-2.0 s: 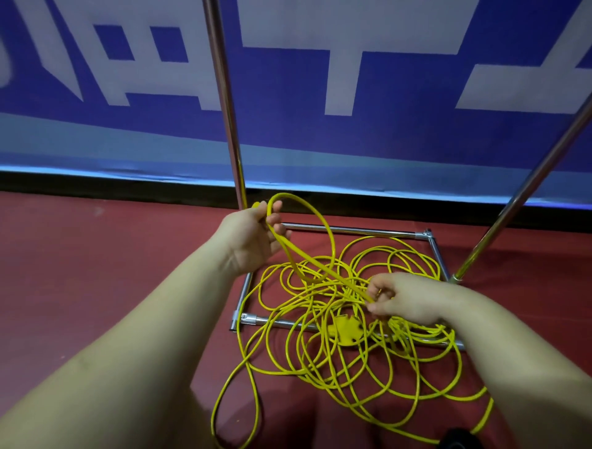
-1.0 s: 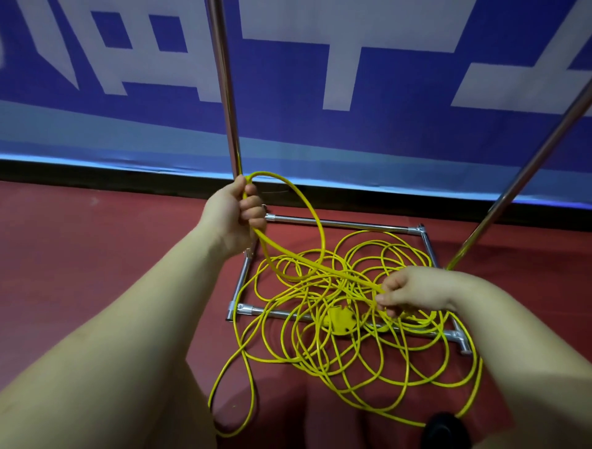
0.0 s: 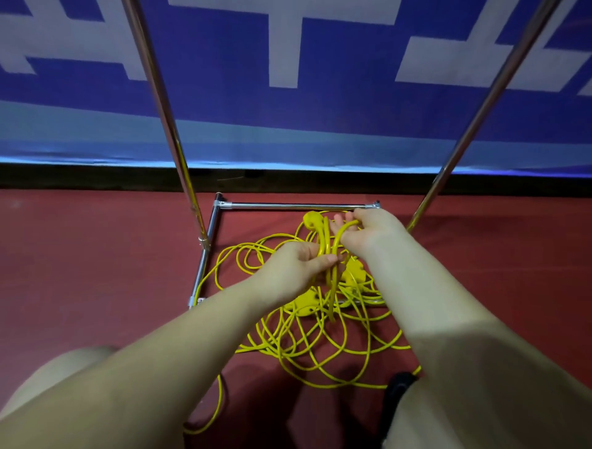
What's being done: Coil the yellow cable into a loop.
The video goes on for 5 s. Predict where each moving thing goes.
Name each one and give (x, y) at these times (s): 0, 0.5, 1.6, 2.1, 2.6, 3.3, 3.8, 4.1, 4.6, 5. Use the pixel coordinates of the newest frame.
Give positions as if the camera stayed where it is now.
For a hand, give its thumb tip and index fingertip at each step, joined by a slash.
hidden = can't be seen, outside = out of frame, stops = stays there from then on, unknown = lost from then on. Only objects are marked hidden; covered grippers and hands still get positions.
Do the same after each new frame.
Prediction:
yellow extension cable: (319, 292) (289, 280) (290, 280) (287, 283) (280, 281) (281, 285) (278, 279) (270, 286) (285, 284) (286, 282)
left hand: (333, 256)/(338, 267) (268, 189)/(281, 193) (243, 194)/(259, 201) (277, 211)/(293, 216) (205, 177)/(212, 177) (275, 224)/(282, 232) (267, 199)/(277, 203) (239, 183)/(249, 184) (215, 182)/(229, 185) (250, 196)/(265, 205)
right hand: (348, 209)/(346, 207) (290, 232)/(313, 249) (317, 212)/(311, 204) (288, 233)/(282, 219) (301, 284)/(304, 290) (319, 207)/(317, 212) (289, 213)/(300, 224) (273, 272)/(270, 269) (313, 217)/(312, 208) (308, 218)/(303, 219)

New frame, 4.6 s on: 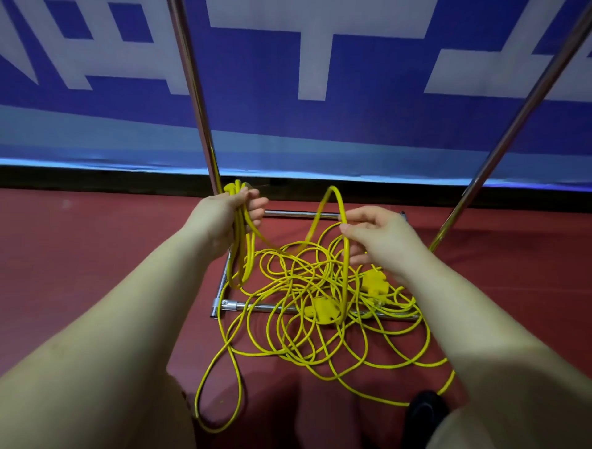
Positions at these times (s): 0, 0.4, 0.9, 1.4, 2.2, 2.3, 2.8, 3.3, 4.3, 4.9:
left hand: (247, 189)/(260, 192) (280, 203)/(293, 212) (315, 235)/(325, 248) (296, 214)/(310, 224) (211, 172)/(215, 175) (218, 169)/(224, 175) (327, 239)/(336, 244) (300, 207)/(307, 211) (274, 197)/(284, 205) (312, 227)/(322, 235)
right hand: (339, 225)/(338, 216) (335, 226)/(329, 226) (323, 222)/(323, 229) (327, 222)/(321, 234) (355, 283)/(361, 287) (358, 265)/(363, 271) (360, 206)/(361, 209) (316, 233)/(327, 250) (339, 227)/(334, 230) (322, 229)/(310, 224)

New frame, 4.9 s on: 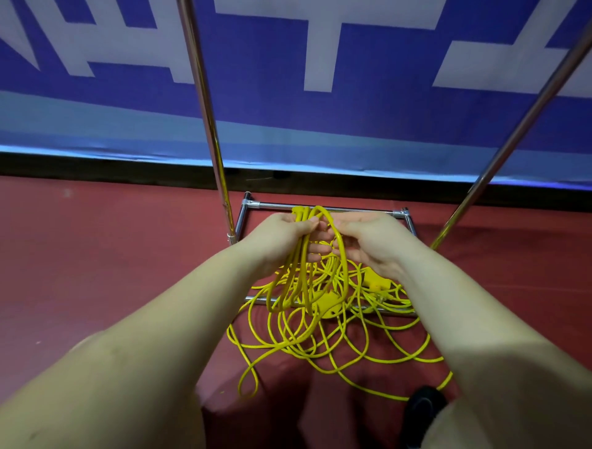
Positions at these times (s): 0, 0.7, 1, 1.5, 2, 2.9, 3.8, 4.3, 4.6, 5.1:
yellow extension cable: (313, 287) (306, 286) (301, 283) (306, 281) (319, 282) (302, 278) (312, 281) (314, 288) (313, 286) (309, 287)
left hand: (318, 219)/(329, 228) (298, 202)/(312, 205) (259, 187)/(264, 185) (278, 188)/(277, 194) (335, 242)/(334, 245) (280, 193)/(286, 193) (287, 200)/(294, 204) (324, 227)/(332, 230) (313, 213)/(324, 217) (313, 215)/(325, 223)
right hand: (329, 222)/(316, 217) (309, 220)/(311, 248) (304, 262)/(318, 297) (360, 240)/(362, 260) (365, 227)/(358, 222) (301, 241)/(308, 240) (350, 209)/(344, 209) (339, 208)/(333, 209) (337, 215)/(325, 206) (311, 222)/(317, 232)

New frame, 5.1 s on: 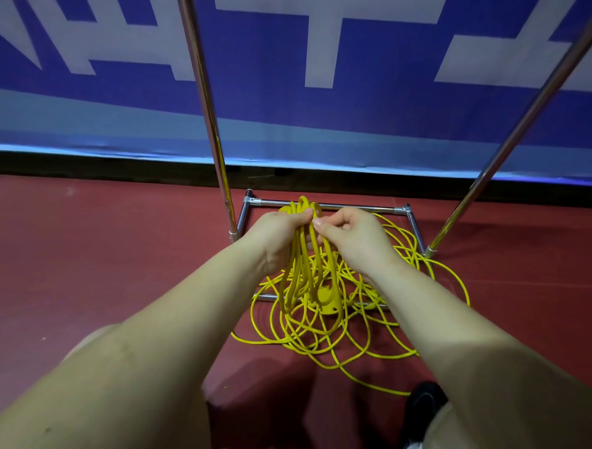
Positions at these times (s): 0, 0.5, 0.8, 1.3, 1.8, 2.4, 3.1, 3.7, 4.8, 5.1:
yellow extension cable: (311, 282) (305, 276) (310, 273) (321, 272) (307, 273) (312, 280) (318, 282) (303, 272) (326, 270) (307, 265)
left hand: (314, 211)/(326, 218) (251, 172)/(256, 176) (289, 184)/(289, 187) (327, 227)/(331, 227) (292, 190)/(300, 192) (280, 190)/(288, 197) (322, 204)/(328, 219) (248, 175)/(255, 181) (343, 234)/(342, 237) (309, 208)/(317, 212)
right hand: (313, 217)/(318, 228) (347, 275)/(356, 286) (355, 213)/(351, 221) (371, 194)/(366, 202) (313, 243)/(327, 251) (353, 224)/(350, 222) (327, 222)/(317, 211) (361, 293)/(365, 297) (363, 192)/(362, 194) (312, 240)/(328, 237)

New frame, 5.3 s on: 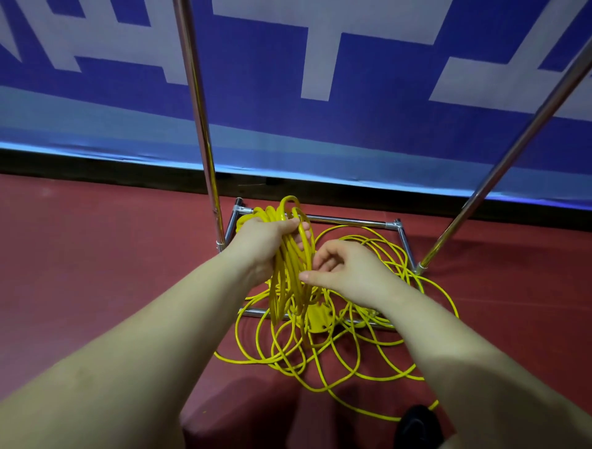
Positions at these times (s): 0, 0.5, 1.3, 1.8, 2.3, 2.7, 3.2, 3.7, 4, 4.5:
yellow extension cable: (296, 287) (293, 286) (302, 295) (299, 288) (286, 282) (293, 288) (316, 281) (310, 280) (299, 286) (279, 276)
left hand: (298, 222)/(309, 227) (269, 207)/(278, 207) (312, 239)/(320, 245) (295, 213)/(307, 224) (237, 182)/(246, 189) (257, 186)/(258, 194) (332, 239)/(335, 241) (319, 234)/(319, 238) (298, 210)/(306, 220) (244, 181)/(251, 181)
right hand: (297, 275)/(314, 270) (314, 291)/(324, 304) (335, 233)/(326, 229) (302, 256)/(312, 255) (342, 290)/(341, 301) (351, 254)/(345, 261) (367, 222)/(356, 225) (350, 217)/(341, 223) (308, 266)/(318, 261) (315, 270)/(320, 287)

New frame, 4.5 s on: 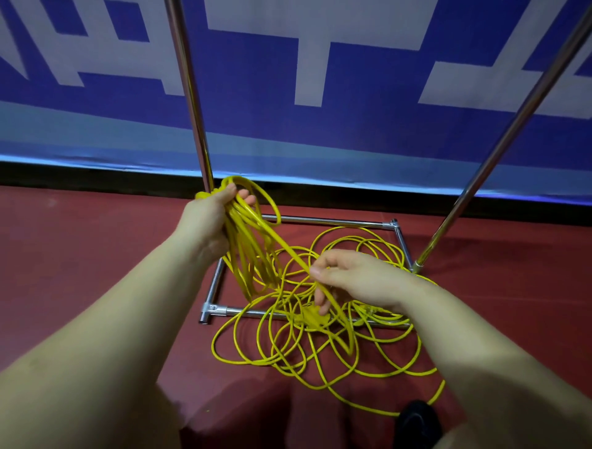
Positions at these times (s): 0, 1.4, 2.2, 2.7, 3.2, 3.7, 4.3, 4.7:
yellow extension cable: (273, 273) (293, 276) (269, 275) (270, 273) (307, 277) (292, 282) (266, 286) (285, 290)
left hand: (238, 185)/(244, 184) (296, 219)/(301, 227) (238, 186)/(242, 187) (259, 190)/(265, 193) (328, 239)/(331, 246) (296, 213)/(303, 218) (245, 204)/(252, 208) (297, 232)/(300, 237)
right hand: (306, 266)/(311, 281) (300, 248)/(308, 258) (313, 273)/(328, 289) (352, 222)/(346, 229) (363, 209)/(357, 210) (301, 270)/(312, 262) (341, 263)/(337, 258) (338, 248)/(332, 249)

